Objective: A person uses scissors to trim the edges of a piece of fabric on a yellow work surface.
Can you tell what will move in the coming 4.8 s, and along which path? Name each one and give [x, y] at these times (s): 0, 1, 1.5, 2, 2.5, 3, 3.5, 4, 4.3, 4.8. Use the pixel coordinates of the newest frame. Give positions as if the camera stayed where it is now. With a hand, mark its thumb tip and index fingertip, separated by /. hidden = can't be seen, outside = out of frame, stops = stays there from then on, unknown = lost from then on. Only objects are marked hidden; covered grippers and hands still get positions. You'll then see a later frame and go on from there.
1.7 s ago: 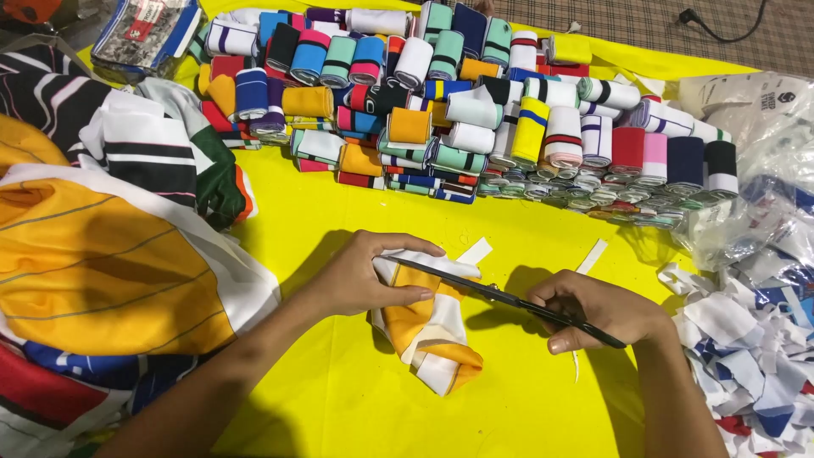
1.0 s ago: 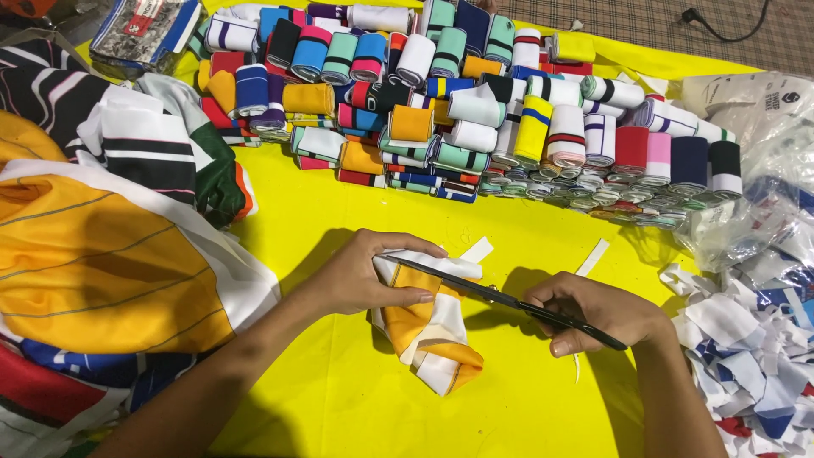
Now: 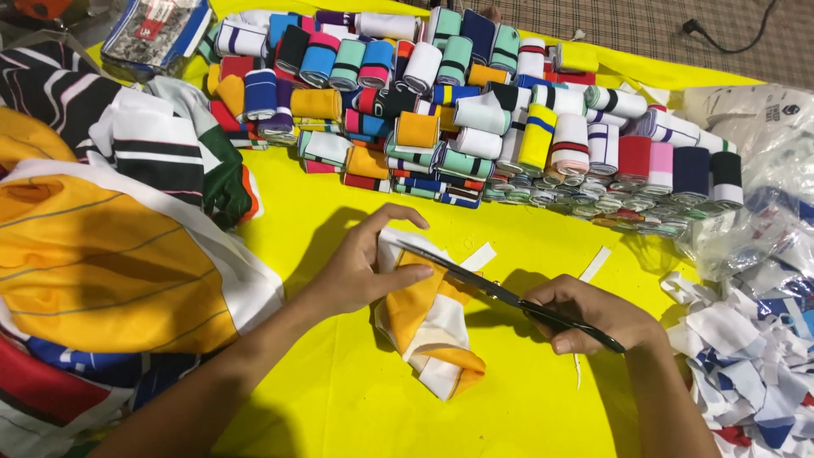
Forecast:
black tailor scissors: [499, 293] [497, 299] [497, 298] [495, 299] [495, 299] [491, 302] stops
left hand: [427, 282]/[433, 233] [419, 285]/[429, 261] [422, 280]/[432, 259] [424, 283]/[431, 261] [424, 283]/[432, 261] [423, 292]/[431, 268] [429, 295]/[437, 268] stops
right hand: [552, 342]/[541, 336] [562, 348]/[530, 343] [557, 342]/[531, 339] [555, 345]/[534, 346] [546, 348]/[536, 350] [549, 352]/[530, 346] [557, 356]/[535, 351] [553, 361]/[516, 322] [556, 360]/[514, 329] [548, 358]/[532, 351]

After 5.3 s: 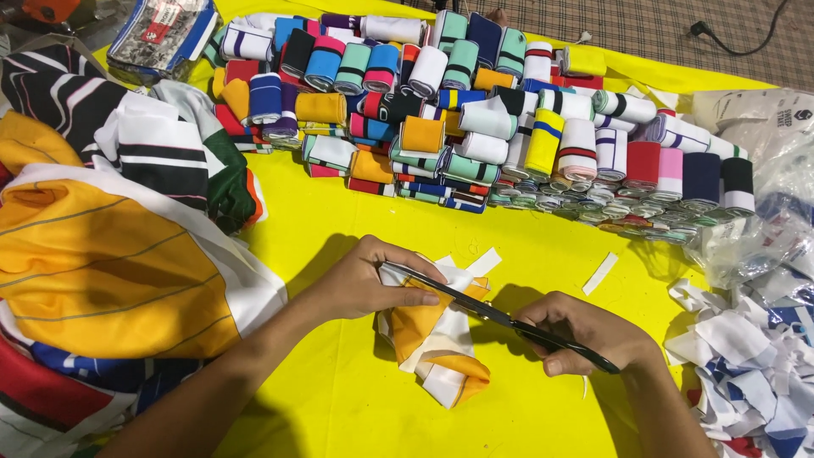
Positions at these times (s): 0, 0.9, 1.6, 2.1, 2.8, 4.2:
left hand: [434, 300]/[443, 282] [430, 292]/[440, 260] [431, 289]/[443, 261] [430, 292]/[443, 266] [433, 295]/[445, 265] [436, 308]/[451, 276]
right hand: [550, 365]/[543, 361] [552, 362]/[528, 353] [545, 364]/[525, 356] [547, 361]/[534, 361] [546, 357]/[534, 361] [543, 368]/[528, 364]

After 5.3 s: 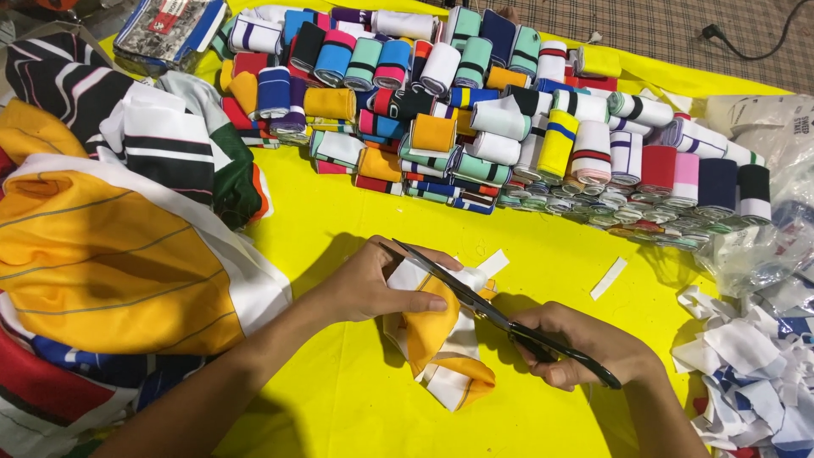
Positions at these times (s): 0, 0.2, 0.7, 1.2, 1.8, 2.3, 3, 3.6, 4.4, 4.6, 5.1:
black tailor scissors: [490, 312] [490, 313] [489, 313] [488, 312] [485, 313] [496, 305] [505, 257] [508, 234] [514, 242] [525, 238] [536, 246]
small orange and white fabric piece: [436, 329] [436, 330] [436, 332] [436, 331] [437, 332] [434, 317] [436, 311] [451, 318] [419, 256] stops
left hand: [441, 302]/[456, 271] [441, 305]/[456, 272] [441, 310]/[458, 273] [441, 308]/[456, 273] [444, 312]/[461, 273] [434, 270]/[440, 206] [441, 283]/[444, 224] [474, 348]/[453, 290] [424, 326]/[457, 282] [482, 441]/[458, 426] [456, 324]/[422, 291]
right hand: [541, 372]/[525, 364] [545, 369]/[530, 366] [546, 370]/[535, 367] [542, 367]/[536, 366] [540, 371]/[529, 366] [538, 367]/[534, 360] [520, 344]/[513, 326] [475, 302]/[486, 293] [479, 303]/[502, 302] [484, 301]/[507, 298] [483, 305]/[508, 308]

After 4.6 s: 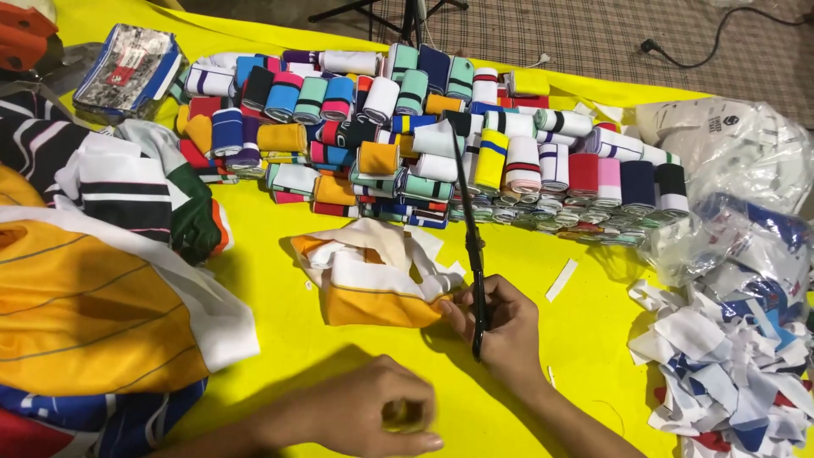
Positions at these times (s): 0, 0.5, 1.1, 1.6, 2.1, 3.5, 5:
black tailor scissors: [474, 244] [485, 252] [471, 259] [470, 255] [463, 250] [464, 240] [450, 299]
small orange and white fabric piece: [375, 274] [377, 270] [374, 275] [372, 278] [369, 271] [367, 256] [342, 245]
left hand: [440, 444]/[419, 433] [411, 333]/[376, 304] [415, 324]/[415, 316] [419, 332]/[431, 310] [419, 313]/[431, 308] [412, 293]/[417, 264] [364, 254]/[357, 221]
right hand: [441, 308]/[464, 304] [440, 312]/[464, 313] [434, 319]/[459, 319] [432, 316]/[454, 317] [427, 317]/[447, 310] [426, 293]/[447, 291] [513, 342]/[490, 358]

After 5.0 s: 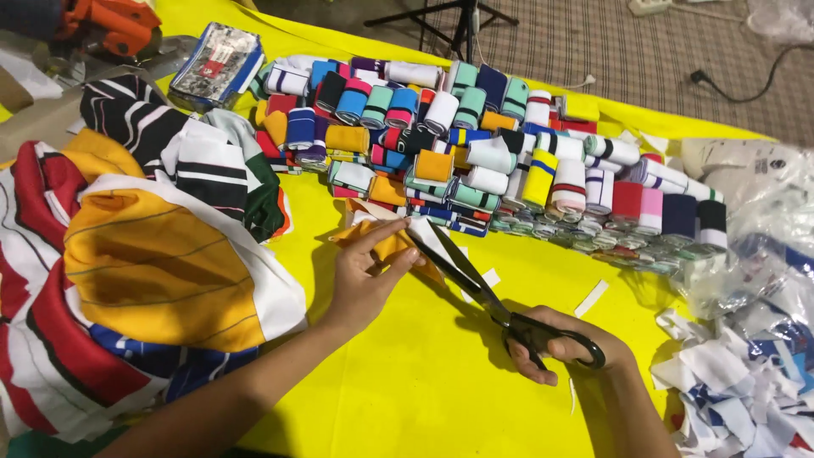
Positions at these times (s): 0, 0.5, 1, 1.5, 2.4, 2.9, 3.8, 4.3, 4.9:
left hand: [415, 253]/[411, 222] [410, 251]/[408, 219] [409, 251]/[401, 211] [422, 265]/[419, 218] [428, 278]/[420, 224] [428, 279]/[419, 222] [428, 278]/[412, 217] [427, 277]/[411, 213] [424, 271]/[408, 209]
right hand: [551, 348]/[523, 361] [560, 358]/[543, 370] [559, 351]/[546, 373] [540, 362]/[527, 368] [527, 358]/[526, 360] [524, 355]/[530, 359] [524, 358]/[522, 360] [516, 354]/[522, 358] [509, 364]/[508, 362]

